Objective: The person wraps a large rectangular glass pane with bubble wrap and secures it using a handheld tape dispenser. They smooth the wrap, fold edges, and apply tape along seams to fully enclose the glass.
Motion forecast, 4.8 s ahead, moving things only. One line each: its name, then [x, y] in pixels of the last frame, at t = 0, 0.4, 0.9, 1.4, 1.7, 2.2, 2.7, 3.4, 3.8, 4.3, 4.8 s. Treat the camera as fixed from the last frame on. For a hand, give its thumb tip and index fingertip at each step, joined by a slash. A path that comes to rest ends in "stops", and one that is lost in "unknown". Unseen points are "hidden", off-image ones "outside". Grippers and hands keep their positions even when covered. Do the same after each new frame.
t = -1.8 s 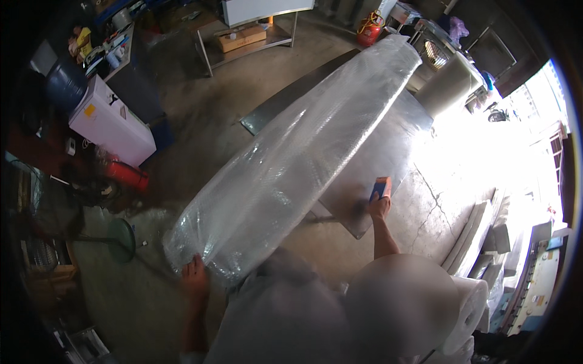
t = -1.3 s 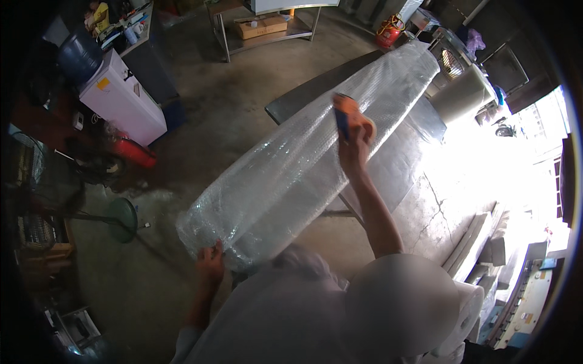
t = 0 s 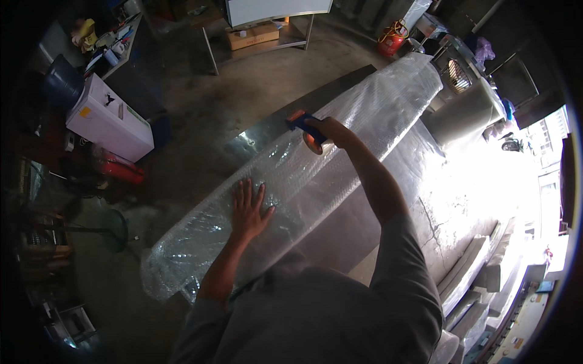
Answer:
orange and blue tape dispenser: [310, 131] [317, 153] [362, 209] [367, 206] [363, 227] [190, 252] [174, 247] [216, 283] [243, 310] [247, 305] [275, 304]
bubble wrap sheet around glass pane: [296, 177] [296, 177] [296, 177] [296, 177] [296, 177] [298, 179] [297, 186] [281, 204] [269, 209] [269, 212] [261, 218]
left hand: [272, 208]/[261, 184] [272, 208]/[261, 184] [271, 208]/[260, 184] [268, 209]/[259, 185] [237, 233]/[223, 210] [189, 289]/[169, 270] [165, 272]/[177, 276] [165, 277]/[177, 282] [161, 277]/[171, 277] [159, 273]/[168, 275] [163, 276]/[152, 270]
right hand: [310, 125]/[315, 138] [312, 140]/[306, 151] [360, 202]/[363, 213] [358, 207]/[370, 211] [359, 221]/[372, 227] [189, 245]/[205, 248] [165, 233]/[180, 241] [213, 274]/[229, 280] [247, 308]/[256, 312] [250, 304]/[258, 309] [276, 302]/[281, 305]

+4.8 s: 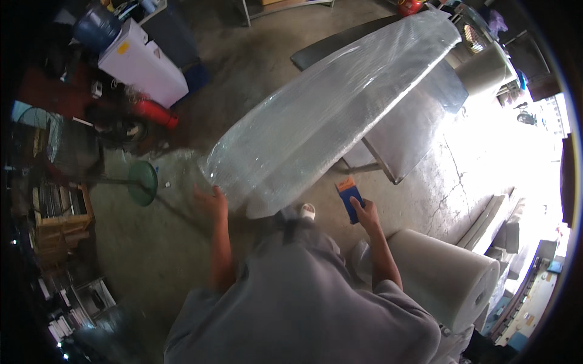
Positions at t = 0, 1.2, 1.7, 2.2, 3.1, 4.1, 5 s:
orange and blue tape dispenser: [351, 199] [315, 105] stops
bubble wrap sheet around glass pane: [335, 109] [319, 119] [321, 113] [321, 113] [320, 125] [325, 111] [332, 105]
left hand: [220, 182]/[206, 179] [215, 175]/[217, 169] [198, 161]/[195, 150] [202, 178]/[205, 166] [219, 165]/[229, 161] [243, 171]/[248, 169] [242, 141]/[256, 154]
right hand: [351, 198]/[352, 207] [262, 180]/[269, 174] [262, 208]/[288, 213] [241, 217]/[266, 223] [243, 190]/[248, 192] [240, 160]/[245, 166] [237, 168]/[240, 169]

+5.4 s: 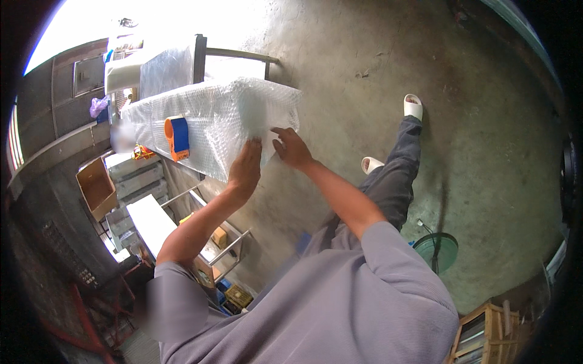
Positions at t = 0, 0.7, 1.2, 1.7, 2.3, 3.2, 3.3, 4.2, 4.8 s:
left hand: [256, 168]/[258, 142] [256, 174]/[264, 148] [261, 172]/[261, 145] [265, 178]/[262, 155] [281, 164]/[263, 143] [298, 167]/[269, 135] [300, 169]/[269, 137] [261, 173]/[242, 143] [236, 203]/[219, 186]
right hand: [276, 141]/[282, 126] [300, 139]/[302, 142] [278, 105]/[285, 67] [258, 137]/[259, 120] [303, 91]/[304, 90] [283, 131]/[285, 131] [283, 133]/[286, 134] [278, 129]/[262, 113] [263, 146]/[254, 136]

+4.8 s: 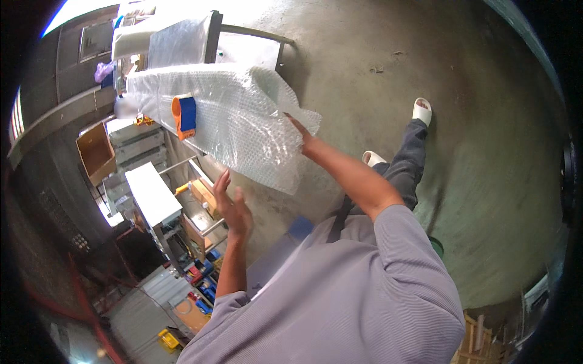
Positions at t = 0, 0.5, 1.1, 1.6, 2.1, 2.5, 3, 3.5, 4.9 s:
bubble wrap sheet around glass pane: [205, 107] [207, 108] [211, 106] [208, 106] [213, 106] [218, 109] [229, 107] [243, 118] [241, 106]
left hand: [239, 189]/[223, 172] [284, 168]/[284, 157] [268, 163]/[268, 155] [278, 154]/[278, 149] [262, 145]/[261, 141] [276, 150]/[272, 143] [245, 174]/[261, 168] [268, 141]/[295, 131] [264, 130]/[279, 119]
right hand: [270, 134]/[262, 123] [290, 128]/[282, 120] [263, 143]/[258, 125] [273, 151]/[265, 127] [267, 136]/[267, 114] [264, 137]/[263, 115] [265, 140]/[269, 116] [263, 137]/[273, 112] [303, 106]/[308, 106]

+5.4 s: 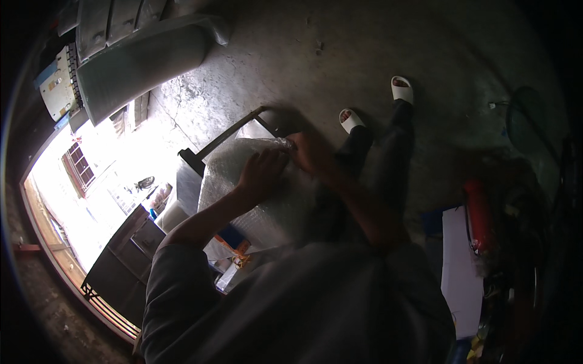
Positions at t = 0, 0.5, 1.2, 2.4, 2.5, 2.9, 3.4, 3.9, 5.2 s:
bubble wrap sheet around glass pane: [241, 200] [230, 195] [237, 196] [232, 193] [231, 194] [231, 193] [237, 202] [236, 201] [241, 214]
left hand: [284, 175]/[276, 164] [301, 195]/[283, 176] [305, 214]/[296, 187] [295, 200]/[287, 186] [289, 202]/[283, 184] [280, 193]/[277, 181] [292, 216]/[266, 175] [277, 216]/[269, 186] [272, 179]/[255, 168]
right hand: [280, 149]/[285, 145] [273, 162]/[278, 156] [264, 165]/[273, 142] [276, 163]/[281, 157] [278, 160]/[283, 154] [277, 172]/[279, 163] [280, 187]/[284, 183] [270, 215]/[280, 200] [222, 178]/[216, 162]

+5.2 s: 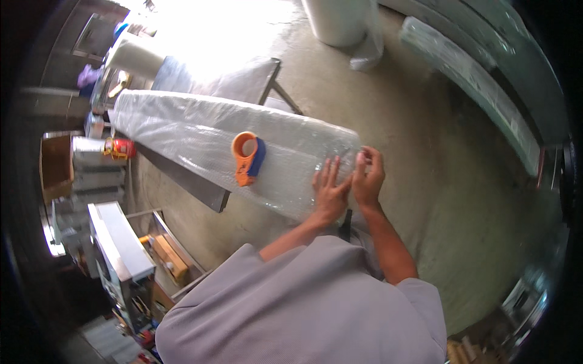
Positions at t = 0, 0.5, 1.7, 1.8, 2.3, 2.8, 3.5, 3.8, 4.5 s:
orange and blue tape dispenser: [248, 157] [249, 152] [365, 200] [367, 199] [378, 199] [364, 205] [299, 183] [272, 178] [310, 183]
bubble wrap sheet around glass pane: [228, 146] [228, 135] [232, 153] [235, 157] [239, 158] stops
left hand: [346, 187]/[352, 173] [356, 187]/[353, 166] [334, 194]/[342, 184] [336, 193]/[344, 183] [346, 193]/[355, 176] [228, 172]/[216, 156] [237, 174]/[228, 160] [237, 175]/[230, 160] [317, 232]/[332, 214]
right hand: [358, 159]/[365, 149] [267, 160]/[244, 164] [363, 187]/[353, 198] [367, 187]/[357, 198] [383, 186]/[370, 199] [380, 192]/[370, 203] [315, 173]/[309, 186] [288, 169]/[283, 179] [329, 168]/[317, 181]

